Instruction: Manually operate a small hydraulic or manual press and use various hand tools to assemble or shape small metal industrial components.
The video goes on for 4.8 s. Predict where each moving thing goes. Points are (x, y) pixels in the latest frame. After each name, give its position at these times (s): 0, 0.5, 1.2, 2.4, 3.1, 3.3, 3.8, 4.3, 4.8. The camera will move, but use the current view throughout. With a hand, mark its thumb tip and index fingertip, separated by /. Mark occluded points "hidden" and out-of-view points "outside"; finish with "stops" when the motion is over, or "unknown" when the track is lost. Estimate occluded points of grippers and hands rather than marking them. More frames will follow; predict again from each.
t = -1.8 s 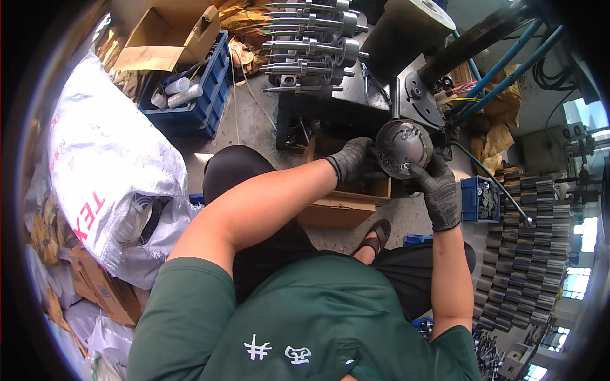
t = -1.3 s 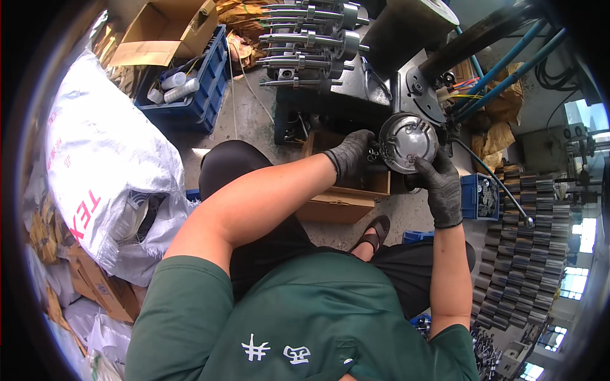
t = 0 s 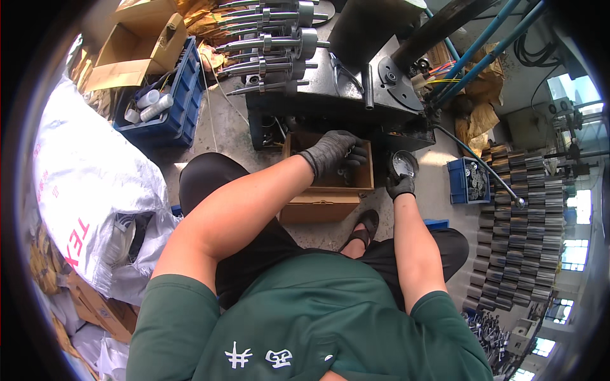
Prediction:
bent-nose snap ring pliers: (343, 74) (343, 74) (339, 66) (419, 87) (482, 157) (502, 111) (416, 98) (408, 100) (397, 104)
bunch of small snap rings: hidden hidden hidden hidden hidden (351, 86) (341, 110) (344, 114) (348, 111)
left hand: (358, 139)/(362, 143) (347, 136)/(350, 140) (357, 136)/(360, 134) (257, 148)/(264, 144) (367, 64)/(365, 64) (360, 69)/(359, 68) (347, 115)/(359, 100) (352, 119)/(359, 100) (366, 105)/(364, 99)
right hand: (402, 171)/(398, 165) (396, 181)/(391, 181) (341, 65)/(347, 57) (400, 97)/(391, 92) (471, 116)/(448, 103) (459, 106)/(442, 79) (411, 136)/(408, 98) (406, 132)/(401, 101) (395, 136)/(390, 103)

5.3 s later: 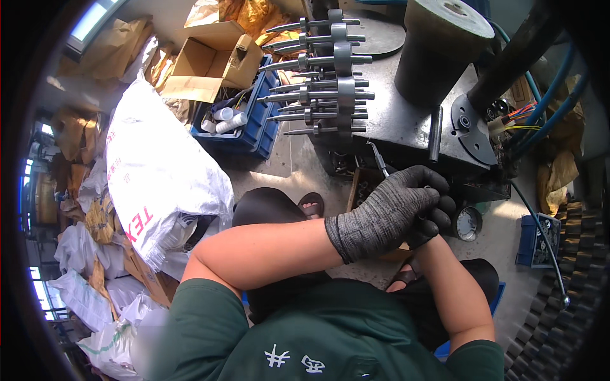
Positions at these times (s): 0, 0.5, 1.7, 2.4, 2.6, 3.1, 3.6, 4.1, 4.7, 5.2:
bent-nose snap ring pliers: (380, 162) (389, 153) (451, 149) (433, 173) (431, 173) (396, 145) (390, 143) (377, 137) (434, 146) (442, 167)
bunch of small snap rings: (404, 190) (419, 204) hidden (388, 172) (387, 174) (419, 188) (406, 200) (404, 192) (394, 179) (387, 170)
left hand: (436, 193)/(444, 189) (433, 199)/(447, 182) (405, 146)/(413, 141) (400, 151)/(404, 151) (401, 160)/(402, 153) (423, 195)/(436, 176) (419, 173)/(429, 167) (414, 164)/(421, 158) (403, 167)/(413, 153) (405, 178)/(414, 162)
right hand: (384, 185)/(377, 164) (405, 169)/(384, 156) (440, 189)/(433, 160) (453, 199)/(450, 164) (451, 198)/(447, 164) (405, 190)/(399, 163) (403, 181)/(391, 149) (385, 184)/(386, 162) (421, 184)/(424, 148) (454, 204)/(457, 160)

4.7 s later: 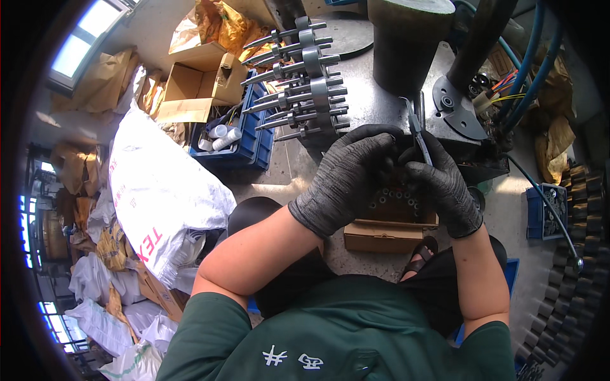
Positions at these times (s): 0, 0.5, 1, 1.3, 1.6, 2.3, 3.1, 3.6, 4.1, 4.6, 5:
bent-nose snap ring pliers: (417, 129) (426, 147) (417, 153) (416, 153) (414, 153) (377, 119) (366, 118) (430, 134) (422, 155) (418, 156) (407, 141)
bunch of small snap rings: (382, 166) (374, 158) (372, 157) (370, 157) (371, 158) (395, 186) (373, 170) (360, 160) (366, 158) (368, 160) (361, 154)
left hand: (387, 152)/(396, 138) (392, 164)/(399, 147) (381, 150)/(390, 149) (380, 148)/(391, 145) (386, 153)/(391, 147) (403, 154)/(415, 142) (385, 138)/(397, 133) (372, 129)/(376, 129) (378, 143)/(377, 134) (377, 135)/(380, 133) (375, 143)/(376, 129)
right hand: (409, 167)/(408, 133) (445, 182)/(440, 137) (443, 178)/(430, 142) (442, 178)/(429, 142) (440, 176)/(427, 141) (391, 161)/(380, 113) (390, 169)/(371, 142) (429, 181)/(436, 128) (448, 183)/(438, 144) (443, 180)/(432, 145) (423, 164)/(413, 133)

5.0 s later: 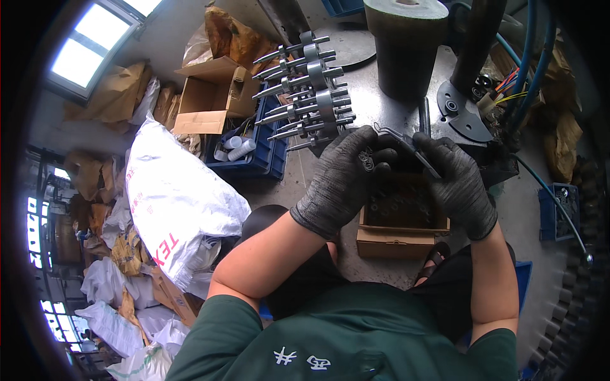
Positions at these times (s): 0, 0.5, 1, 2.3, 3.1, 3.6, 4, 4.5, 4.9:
bent-nose snap ring pliers: (410, 146) (374, 98) (376, 101) (449, 138) (438, 144) (443, 147) (450, 145) (444, 143) (444, 139)
bunch of small snap rings: (366, 160) (367, 165) (369, 170) (382, 181) (392, 191) (398, 198) (400, 197) (403, 200) (383, 168)
left hand: (378, 149)/(379, 136) (374, 151)/(382, 135) (369, 142)/(380, 132) (395, 159)/(397, 155) (420, 189)/(419, 183) (413, 183)/(421, 179) (408, 182)/(416, 177) (420, 180)/(424, 176) (398, 165)/(404, 159)
right hand: (427, 167)/(416, 137) (380, 126)/(370, 100) (376, 122)/(368, 98) (433, 182)/(436, 143) (431, 186)/(427, 162) (432, 185)/(430, 155) (437, 182)/(435, 154) (427, 178)/(429, 152) (429, 178)/(437, 133)

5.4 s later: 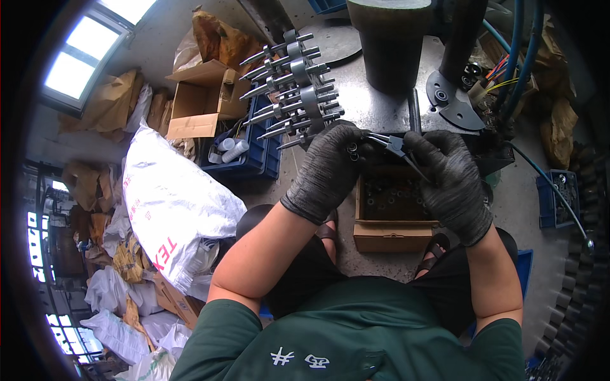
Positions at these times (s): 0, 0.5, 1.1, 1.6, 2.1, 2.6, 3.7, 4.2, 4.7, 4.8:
bent-nose snap ring pliers: (396, 147) (401, 134) (356, 114) (355, 109) (351, 112) (350, 114) (351, 120) stops
bunch of small snap rings: (353, 150) (354, 150) (361, 174) (360, 173) (358, 170) (357, 167) (351, 167) stops
left hand: (362, 152)/(366, 141) (360, 144)/(364, 131) (360, 153)/(370, 137) (367, 150)/(374, 132) (358, 141)/(370, 134) (357, 145)/(367, 133) (350, 149)/(359, 133) (346, 147)/(360, 133) stops
right hand: (423, 170)/(409, 135) (409, 161)/(398, 129) (355, 145)/(349, 116) (355, 155)/(349, 110) (353, 151)/(349, 111) (351, 144)/(342, 118) (341, 142)/(335, 119) (344, 150)/(342, 113) stops

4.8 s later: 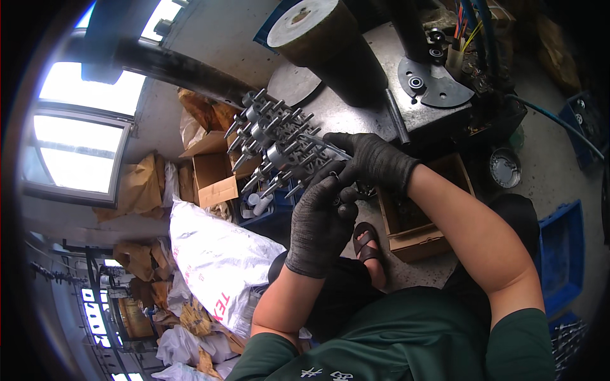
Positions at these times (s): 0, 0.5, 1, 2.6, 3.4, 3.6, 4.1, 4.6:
bent-nose snap ring pliers: (334, 150) (326, 144) (369, 126) (373, 167) (364, 157) (351, 157) (344, 148) (345, 151)
bunch of small snap rings: (337, 201) (333, 199) (347, 205) (340, 187) (350, 181) hidden hidden hidden
left hand: (326, 183)/(336, 165) (321, 182)/(329, 163) (346, 181)/(353, 167) (349, 178)/(351, 166) (359, 191)/(359, 173) (349, 186)/(358, 168) (344, 179)/(365, 168) (347, 178)/(360, 167)
right hand: (337, 181)/(327, 146) (339, 175)/(328, 165) (364, 177)/(365, 154) (411, 177)/(376, 148) (375, 179)/(361, 156) (361, 186)/(352, 165) (352, 173)/(346, 160) (346, 178)/(341, 155)

